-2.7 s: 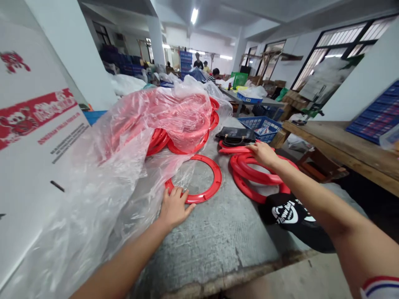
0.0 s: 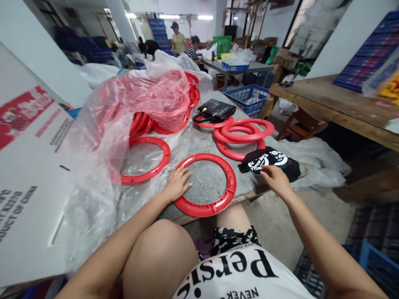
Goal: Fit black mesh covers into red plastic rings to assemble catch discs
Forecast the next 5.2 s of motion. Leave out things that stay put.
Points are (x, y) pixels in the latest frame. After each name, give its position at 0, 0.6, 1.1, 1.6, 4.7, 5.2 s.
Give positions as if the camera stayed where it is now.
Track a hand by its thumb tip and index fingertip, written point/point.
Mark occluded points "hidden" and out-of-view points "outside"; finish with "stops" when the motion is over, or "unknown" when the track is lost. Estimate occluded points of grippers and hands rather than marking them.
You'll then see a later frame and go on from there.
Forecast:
red plastic ring: (204, 184) (203, 179) (201, 178) (200, 179) (188, 202) (194, 207)
black mesh cover with white logo: (271, 163) (275, 164) (256, 146) (210, 191) (195, 187) (189, 205)
left hand: (190, 184)/(192, 174) (190, 181)/(190, 171) (187, 161)/(187, 147) (198, 171)/(200, 169) (177, 183)/(173, 186) (174, 178)/(175, 181)
right hand: (261, 172)/(259, 168) (252, 156)/(250, 158) (248, 125)/(255, 122) (197, 167)/(201, 166) (180, 183)/(183, 183) (189, 195)/(193, 197)

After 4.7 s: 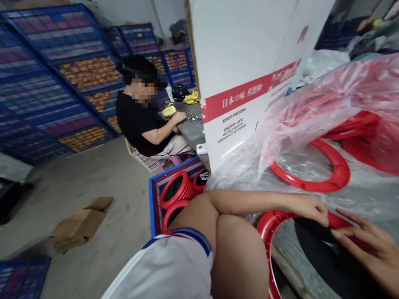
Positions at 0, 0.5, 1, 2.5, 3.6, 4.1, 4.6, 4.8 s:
red plastic ring: (324, 266) (332, 288) (330, 289) (323, 285) (322, 282) (325, 283) (341, 257) (355, 260)
black mesh cover with white logo: (337, 257) (328, 261) (347, 275) (335, 267) (333, 266) (337, 266) (345, 246) (368, 253)
left hand: (332, 228)/(322, 223) (335, 219)/(332, 223) (348, 225)/(333, 224) (336, 218)/(333, 218) (329, 218)/(332, 219) (334, 222)/(348, 231) (351, 209)/(360, 212) (387, 253)/(390, 250)
right hand: (340, 235)/(334, 236) outside/(372, 298) (351, 230)/(345, 233) (366, 233)/(360, 237) (363, 235)/(361, 237) (392, 238)/(391, 238) outside/(367, 294) (382, 285)/(371, 281)

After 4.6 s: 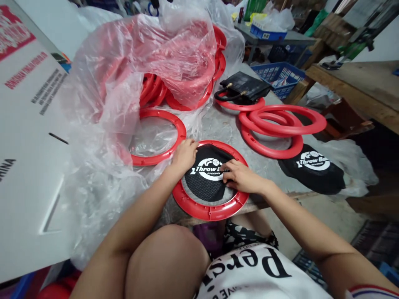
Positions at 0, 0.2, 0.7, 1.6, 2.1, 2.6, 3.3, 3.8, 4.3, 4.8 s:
red plastic ring: (211, 179) (211, 179) (214, 181) (216, 182) (218, 181) stops
black mesh cover with white logo: (208, 172) (210, 170) (206, 170) (212, 172) (213, 174) (216, 174) stops
left hand: (196, 150)/(200, 146) (212, 164)/(212, 160) (223, 186)/(220, 174) (223, 189)/(221, 190) (224, 202)/(225, 205) (224, 205)/(225, 206) (225, 211)/(227, 213) stops
right hand: (227, 185)/(224, 184) (221, 178)/(220, 179) (220, 177)/(219, 180) (230, 186)/(226, 186) (231, 196)/(230, 197) (236, 201)/(231, 202) (237, 205)/(235, 210) (236, 205)/(235, 211) (237, 205)/(235, 210) (241, 188)/(239, 191)

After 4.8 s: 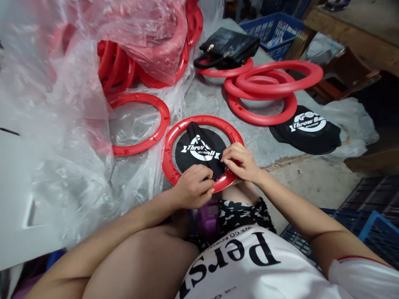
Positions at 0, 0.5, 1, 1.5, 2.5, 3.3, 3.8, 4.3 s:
red plastic ring: (204, 154) (202, 158) (205, 185) (206, 182) (205, 178) stops
black mesh cover with white logo: (200, 150) (199, 153) (207, 173) (208, 172) (203, 164) stops
left hand: (213, 186)/(213, 187) (190, 161)/(180, 158) (211, 207)/(218, 195) (197, 153)/(197, 148) (194, 138)/(193, 140) (190, 135)/(191, 138) (189, 134)/(191, 137) (190, 134)/(191, 134)
right hand: (226, 158)/(224, 162) (223, 144)/(224, 142) (209, 140)/(209, 141) (207, 149)/(206, 149) (200, 134)/(202, 137) (201, 130)/(201, 134) (202, 130)/(201, 133) (203, 129)/(199, 127)

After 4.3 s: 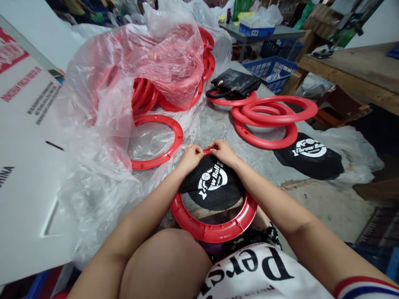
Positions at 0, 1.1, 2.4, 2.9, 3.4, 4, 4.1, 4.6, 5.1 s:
red plastic ring: (213, 195) (209, 180) (210, 183) (211, 181) (211, 180) (211, 180) (211, 179) (212, 181) (219, 191)
black mesh cover with white logo: (213, 183) (208, 173) (207, 175) (210, 175) (210, 175) (211, 174) (211, 174) (211, 176) (220, 186)
left hand: (201, 154)/(202, 154) (206, 197)/(208, 194) (212, 200)/(213, 204) (215, 211)/(215, 214) (216, 211)/(212, 214) (215, 213)/(210, 217) (214, 213)/(210, 216) (209, 196)/(211, 196) (202, 166)/(201, 163)
right hand: (212, 150)/(209, 148) (220, 194)/(219, 193) (219, 199)/(219, 202) (224, 208)/(227, 212) (224, 208)/(230, 212) (224, 207)/(231, 213) (224, 209)/(231, 213) (243, 165)/(248, 158) (257, 190)/(261, 193)

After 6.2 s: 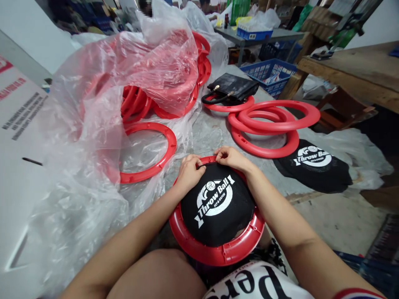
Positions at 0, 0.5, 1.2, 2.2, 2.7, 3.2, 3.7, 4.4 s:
left hand: (203, 167)/(201, 169) (213, 163)/(213, 165) (210, 159)/(210, 162) (202, 156)/(205, 156) (206, 167)/(205, 166) (201, 163)/(202, 165) (200, 162)/(201, 165) (190, 166)/(198, 165)
right hand: (218, 162)/(217, 162) (218, 163)/(218, 164) (218, 160)/(219, 162) (219, 157)/(214, 154) (209, 165)/(209, 165) (209, 161)/(211, 163) (209, 160)/(211, 163) (202, 163)/(198, 162)

